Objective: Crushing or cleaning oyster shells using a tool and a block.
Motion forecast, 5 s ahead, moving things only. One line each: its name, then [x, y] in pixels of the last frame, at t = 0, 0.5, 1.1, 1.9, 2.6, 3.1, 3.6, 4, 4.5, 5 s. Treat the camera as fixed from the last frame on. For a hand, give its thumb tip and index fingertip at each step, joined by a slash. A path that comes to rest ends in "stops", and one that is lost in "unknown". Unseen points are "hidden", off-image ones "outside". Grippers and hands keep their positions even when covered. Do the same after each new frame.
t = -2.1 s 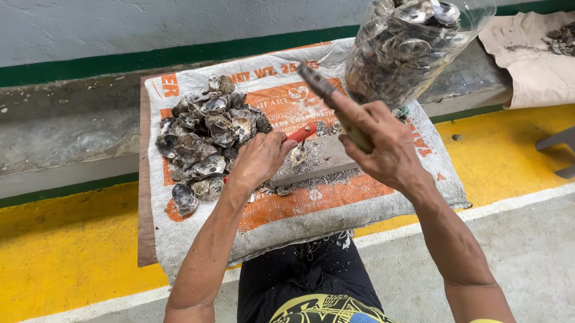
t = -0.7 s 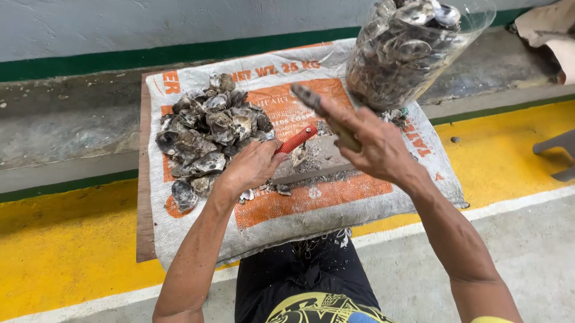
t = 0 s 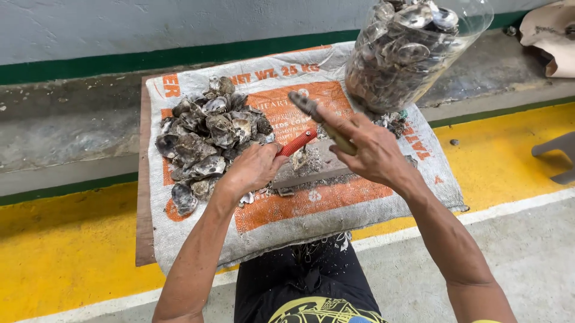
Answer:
pliers with olive handles: [326, 124] [329, 122] [323, 138] [329, 109] [339, 143] [340, 146] [334, 153] [343, 149] [336, 159] [326, 154]
red ribbed handle with nail punch: [282, 153] [283, 151] [284, 152] [283, 151] [251, 163] [258, 164] [262, 169] [273, 153] [281, 160] [279, 161]
small pale oyster shell: [300, 158] [300, 158] [300, 158] [300, 158] [281, 137] [284, 134] [287, 131] [297, 148] [304, 156] [303, 158]
left hand: [289, 156]/[276, 164] [288, 158]/[278, 164] [289, 158]/[281, 158] [288, 159]/[275, 165] [252, 146]/[264, 164] [255, 145]/[271, 165] [262, 146]/[277, 164] [278, 155]/[273, 158] [289, 166]/[281, 155] [289, 166]/[280, 157]
right hand: [333, 149]/[323, 108] [336, 147]/[326, 110] [329, 160]/[318, 120] [330, 141]/[327, 98] [335, 171]/[337, 126] [335, 176]/[336, 130] [333, 174]/[328, 138] [345, 174]/[339, 137] [327, 173]/[327, 141] [315, 165]/[320, 137]

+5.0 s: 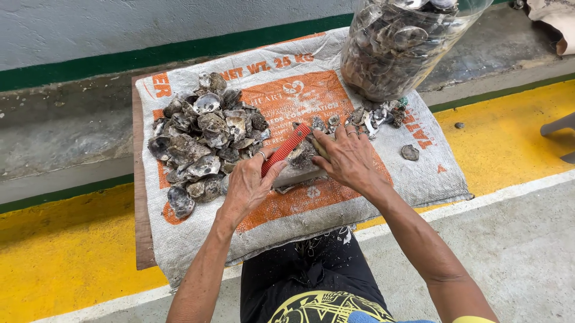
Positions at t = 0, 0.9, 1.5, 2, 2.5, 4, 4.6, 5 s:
red ribbed handle with nail punch: [274, 159] [275, 150] [259, 141] [244, 151] [249, 156] [212, 132] [235, 146] [235, 147]
small pale oyster shell: [299, 154] [307, 134] [328, 122] [320, 144] hidden hidden hidden hidden
left hand: [284, 165]/[275, 155] [276, 158]/[282, 165] [262, 157]/[271, 163] [250, 160]/[254, 165] [252, 164]/[254, 168] [227, 139]/[224, 133] [244, 150]/[227, 138] [240, 160]/[231, 135]
right hand: [312, 161]/[316, 132] [309, 135]/[299, 120] [330, 120]/[324, 108] [314, 154]/[306, 134] unknown

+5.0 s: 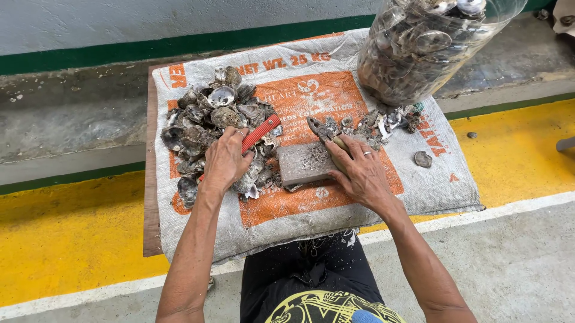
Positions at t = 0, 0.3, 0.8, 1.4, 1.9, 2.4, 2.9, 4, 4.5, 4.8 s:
pliers with olive handles: [336, 145] [336, 145] [336, 145] [336, 145] [336, 145] [336, 145] [336, 145] [347, 148] [382, 137] [367, 138]
red ribbed handle with nail punch: [248, 143] [251, 145] [244, 137] [251, 139] [255, 140] [248, 140] [264, 145] [285, 156] [287, 155] [292, 151]
small gray cupped oyster shell: hidden hidden [266, 140] [276, 140] [279, 141] [299, 134] [316, 154] [330, 155] stops
left hand: [252, 156]/[244, 130] [260, 162]/[247, 134] [255, 147]/[245, 132] [270, 145]/[266, 131] [273, 137]/[267, 134] [260, 153]/[257, 140] [264, 147]/[269, 139] [288, 162]/[291, 149] [292, 163]/[292, 153] [301, 159]/[299, 148]
right hand: [329, 173]/[329, 141] [329, 173]/[329, 142] [324, 171]/[323, 140] [289, 152]/[284, 135] [289, 148]/[285, 134] [307, 133]/[299, 125] [324, 147]/[320, 146] [342, 171]/[337, 137] [357, 169]/[361, 123] [352, 172]/[351, 131]

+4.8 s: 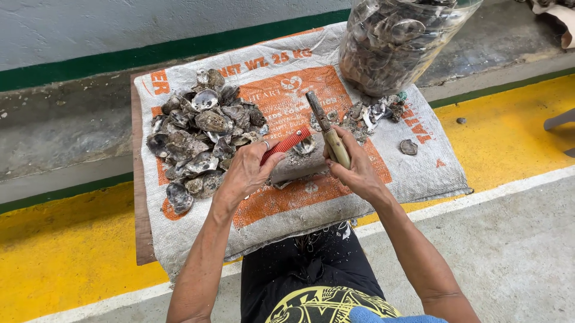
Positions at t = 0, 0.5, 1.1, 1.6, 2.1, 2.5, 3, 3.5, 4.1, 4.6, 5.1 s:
pliers with olive handles: [329, 131] [332, 129] [326, 136] [346, 113] [346, 113] [337, 119] [319, 145] [316, 145] [321, 144] [329, 147] [334, 150]
red ribbed handle with nail punch: [274, 151] [276, 147] [278, 146] [280, 146] [281, 147] [280, 149] [279, 151] [279, 151] [281, 155] [256, 160] [257, 162]
left hand: [284, 158]/[282, 147] [281, 150]/[281, 148] [286, 152]/[280, 153] [290, 151]/[281, 151] [290, 152]/[280, 154] [291, 155]/[281, 153] [292, 156]/[282, 153] [292, 157]/[281, 154] [291, 155]/[281, 149] [262, 148]/[271, 154] [260, 145]/[278, 154]
right hand: [334, 167]/[330, 127] [336, 164]/[333, 122] [335, 159]/[327, 116] [343, 143]/[348, 97] [342, 146]/[346, 96] [342, 149]/[336, 108] [326, 167]/[315, 129] [329, 161]/[326, 119] [329, 164]/[319, 125] [321, 163]/[325, 132] [312, 157]/[308, 113]

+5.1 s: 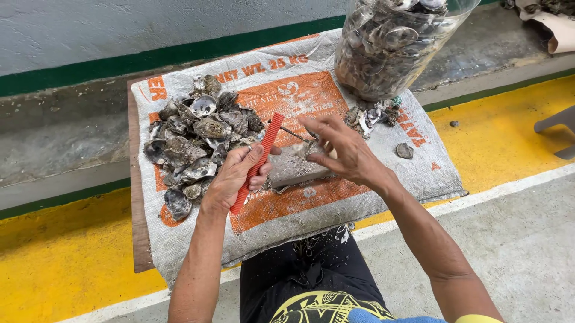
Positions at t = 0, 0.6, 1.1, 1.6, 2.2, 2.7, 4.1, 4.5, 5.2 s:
red ribbed handle with nail punch: [257, 162] [246, 159] [229, 164] [198, 163] [151, 151] [180, 152] [294, 163] [264, 166] [264, 182]
small gray cupped oyster shell: [311, 148] [311, 141] [300, 162] hidden hidden hidden hidden hidden hidden
large brown-gray oyster shell: hidden hidden hidden hidden hidden [200, 147] [313, 158] [302, 164] [291, 192]
left hand: [260, 145]/[277, 154] [247, 143]/[266, 149] [232, 150]/[245, 151] [213, 160]/[216, 158] [169, 153]/[155, 142] [197, 152]/[192, 146] [311, 156]/[306, 155] [269, 154]/[277, 154] [273, 165]/[275, 164]
right hand: [310, 157]/[307, 113] [299, 161]/[306, 113] [298, 171]/[288, 144] unknown

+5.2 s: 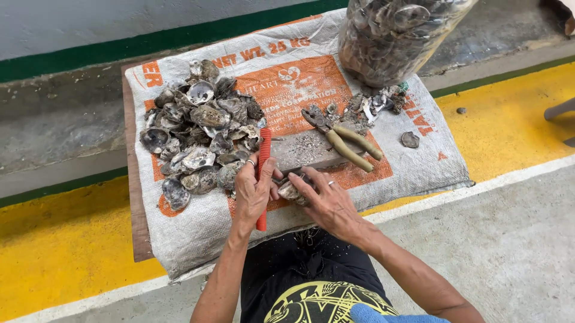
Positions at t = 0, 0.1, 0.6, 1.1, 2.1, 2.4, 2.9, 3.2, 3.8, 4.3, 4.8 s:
pliers with olive handles: [339, 136] [339, 136] hidden hidden [334, 140] [335, 137] [351, 96] [313, 137] [313, 131] [321, 127] [318, 125]
red ribbed handle with nail punch: [263, 178] [262, 176] [260, 156] [268, 150] [270, 148] [271, 147] [272, 147] [271, 150] [274, 147] stops
large brown-gray oyster shell: [290, 190] [295, 186] [315, 142] [307, 141] stops
left hand: [273, 160]/[275, 159] [271, 160]/[275, 159] [268, 158]/[271, 151] [279, 153]/[277, 154] [283, 151]/[267, 159] [286, 151]/[268, 160] [287, 150]/[273, 153] [284, 148]/[272, 154] [291, 142]/[282, 151] [284, 152]/[272, 159] [284, 151]/[275, 154]
right hand: [304, 211]/[293, 175] [310, 200]/[297, 168] [314, 132]/[304, 117] [306, 128]/[293, 118] [338, 163]/[336, 126] [343, 160]/[336, 125] [355, 143]/[355, 94] [329, 169]/[303, 138] [325, 160]/[313, 118] [328, 152]/[320, 113] [326, 151]/[320, 112]

